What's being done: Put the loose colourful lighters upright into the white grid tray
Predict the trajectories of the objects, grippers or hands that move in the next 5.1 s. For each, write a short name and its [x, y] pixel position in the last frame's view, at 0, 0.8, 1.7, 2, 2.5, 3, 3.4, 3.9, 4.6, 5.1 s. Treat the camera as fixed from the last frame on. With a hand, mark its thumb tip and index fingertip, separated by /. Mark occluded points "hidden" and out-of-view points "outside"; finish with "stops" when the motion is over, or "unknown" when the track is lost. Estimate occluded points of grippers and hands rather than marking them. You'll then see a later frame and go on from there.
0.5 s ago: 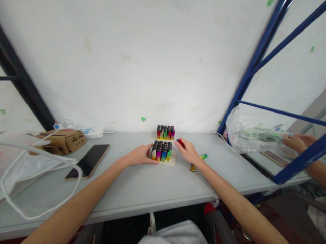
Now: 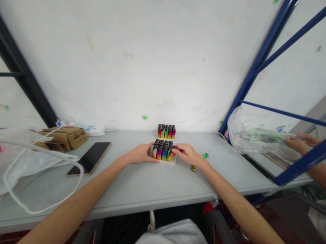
silver and yellow lighter: hidden [191, 154] [188, 142] [188, 140] [187, 141] [178, 144] [175, 147] stops
blue and yellow lighter: [193, 167] [193, 167] [193, 167] [193, 167] [193, 167] [193, 167] [193, 167] [192, 163] [190, 133] [187, 139]
right hand: [172, 150]/[178, 156] [188, 150]/[190, 150] [188, 136]/[187, 140] [185, 137]/[188, 144] [183, 139]/[188, 147] [178, 142]/[182, 148] [174, 151]/[176, 153] [195, 164]/[195, 161] [190, 130]/[189, 133] [186, 133]/[184, 141]

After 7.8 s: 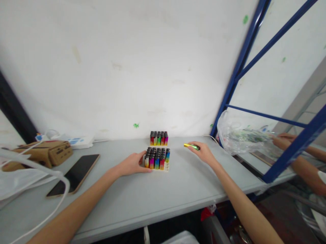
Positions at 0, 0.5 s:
green and yellow lighter: [192, 146] [181, 148]
right hand: [189, 147]/[187, 145] [176, 142]/[177, 153]

